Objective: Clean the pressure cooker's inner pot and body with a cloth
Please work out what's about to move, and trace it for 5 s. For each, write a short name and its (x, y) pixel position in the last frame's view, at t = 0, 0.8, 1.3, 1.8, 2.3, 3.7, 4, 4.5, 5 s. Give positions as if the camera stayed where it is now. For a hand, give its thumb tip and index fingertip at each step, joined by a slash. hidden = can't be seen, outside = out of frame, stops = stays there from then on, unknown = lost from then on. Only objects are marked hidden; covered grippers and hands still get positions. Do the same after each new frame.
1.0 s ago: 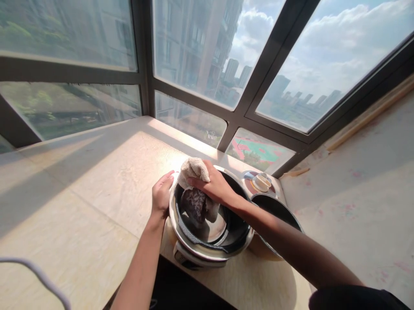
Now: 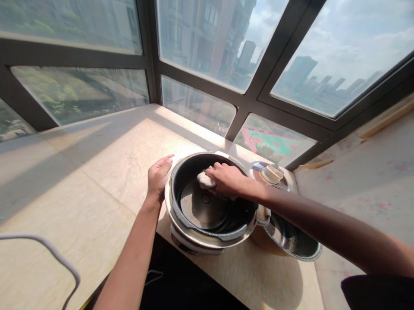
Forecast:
beige and brown cleaning cloth: (210, 181) (218, 215) (214, 169) (193, 201) (229, 207) (251, 198) (244, 248) (181, 216) (197, 165)
right hand: (213, 187)/(207, 179) (221, 218)/(206, 220) (199, 181)/(197, 184) (187, 193)/(183, 192) (222, 206)/(217, 205) (252, 187)/(235, 183) (237, 232)/(220, 212) (178, 205)/(169, 188) (191, 154)/(188, 155)

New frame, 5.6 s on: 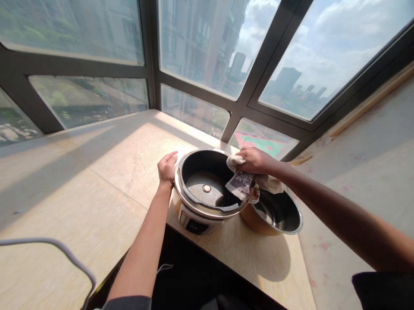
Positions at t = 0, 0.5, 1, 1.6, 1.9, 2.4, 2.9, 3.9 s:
beige and brown cleaning cloth: (244, 177) (245, 202) (214, 208) (191, 194) (187, 178) (214, 173) (206, 178) (216, 192)
right hand: (240, 166)/(239, 167) (244, 191)/(234, 184) (208, 202)/(197, 192) (185, 183)/(179, 176) (185, 165)/(181, 162) (211, 166)/(205, 164) (203, 165)/(199, 164) (220, 189)/(207, 189)

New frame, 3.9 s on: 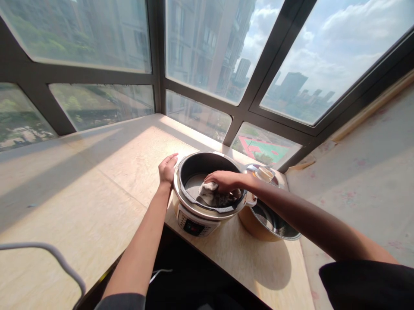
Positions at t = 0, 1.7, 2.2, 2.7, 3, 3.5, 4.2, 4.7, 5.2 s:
beige and brown cleaning cloth: (214, 194) (217, 192) (198, 180) (202, 195) (215, 181) (227, 180) (238, 175) (243, 170) (241, 166)
left hand: (178, 158)/(179, 155) (178, 158)/(179, 155) (177, 158)/(179, 155) (177, 158)/(179, 155) (177, 158)/(179, 155) (177, 159)/(178, 156) (176, 160)/(176, 161) (176, 173)/(175, 165) (236, 169)/(228, 155)
right hand: (218, 191)/(206, 191) (221, 187)/(212, 188) (197, 174)/(194, 174) (202, 197)/(195, 194) (217, 182)/(213, 171) (227, 180)/(228, 168) (241, 168)/(244, 162) (248, 162)/(253, 154) (245, 155)/(245, 149)

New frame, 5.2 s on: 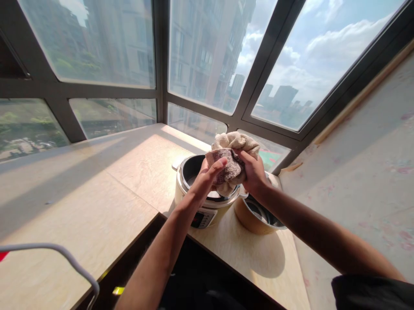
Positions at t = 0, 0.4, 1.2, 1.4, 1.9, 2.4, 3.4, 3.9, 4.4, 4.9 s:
beige and brown cleaning cloth: (231, 158) (221, 159) (186, 138) (178, 141) (180, 152) (179, 163) (193, 151) (204, 151) (227, 157) (236, 164)
left hand: (225, 158)/(222, 151) (224, 149)/(222, 148) (187, 136)/(175, 129) (181, 141)/(171, 132) (183, 153)/(172, 145) (184, 169)/(170, 158) (194, 153)/(188, 140) (204, 150)/(202, 142) (225, 156)/(227, 150) (237, 165)/(238, 160)
right hand: (233, 149)/(234, 146) (221, 158)/(220, 154) (226, 167)/(228, 158) (229, 169)/(230, 161) (228, 171)/(228, 164) (229, 172)/(228, 164) (231, 171)/(229, 165) (232, 171)/(230, 165) (239, 166)/(240, 160) (247, 164)/(246, 160)

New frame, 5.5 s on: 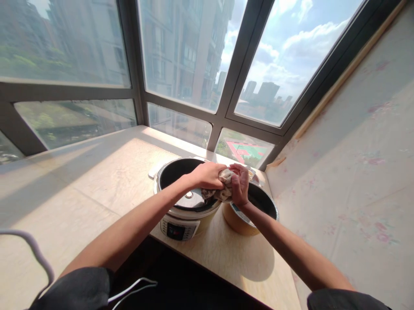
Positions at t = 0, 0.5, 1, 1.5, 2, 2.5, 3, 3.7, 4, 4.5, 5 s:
beige and brown cleaning cloth: (221, 184) (208, 199) (171, 183) (166, 163) (201, 172) (204, 194) (179, 198) (189, 176) (203, 172) (211, 187) (187, 197)
left hand: (221, 184)/(224, 178) (211, 213)/(217, 206) (167, 189)/(166, 173) (163, 164)/(159, 151) (197, 172)/(200, 166) (205, 195)/(212, 189) (176, 201)/(183, 206) (193, 174)/(195, 178) (208, 171)/(210, 174) (207, 187)/(216, 181) (179, 195)/(190, 201)
right hand: (234, 176)/(233, 166) (229, 222)/(225, 191) (216, 194)/(211, 180) (215, 187)/(211, 179) (220, 185)/(217, 174) (219, 186)/(216, 175) (218, 186)/(215, 176) (218, 186)/(214, 178) (220, 186)/(216, 177) (225, 183)/(223, 172) (225, 183)/(221, 174)

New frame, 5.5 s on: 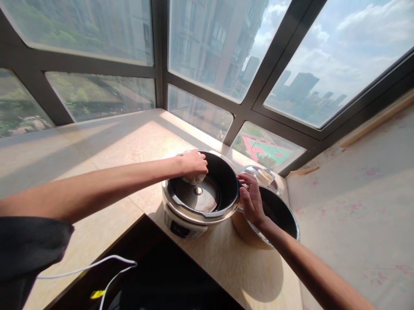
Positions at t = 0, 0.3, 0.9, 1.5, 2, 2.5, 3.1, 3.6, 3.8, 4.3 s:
beige and brown cleaning cloth: (194, 174) (204, 174) (223, 170) (250, 166) hidden outside (307, 308) (298, 280) (287, 272) (290, 276)
left hand: (194, 174)/(198, 177) (207, 173)/(209, 177) (217, 166)/(227, 166) (227, 163)/(244, 145) (288, 219)/(330, 207) outside outside/(300, 277) (288, 302)/(289, 265) (264, 261)/(267, 248) (252, 216)/(245, 200)
right hand: (242, 189)/(239, 177) (242, 189)/(239, 176) (242, 188)/(239, 177) (243, 188)/(242, 176) (318, 232)/(295, 204) outside/(360, 309) outside/(312, 292) (288, 271)/(288, 255) (287, 264)/(285, 249) unknown

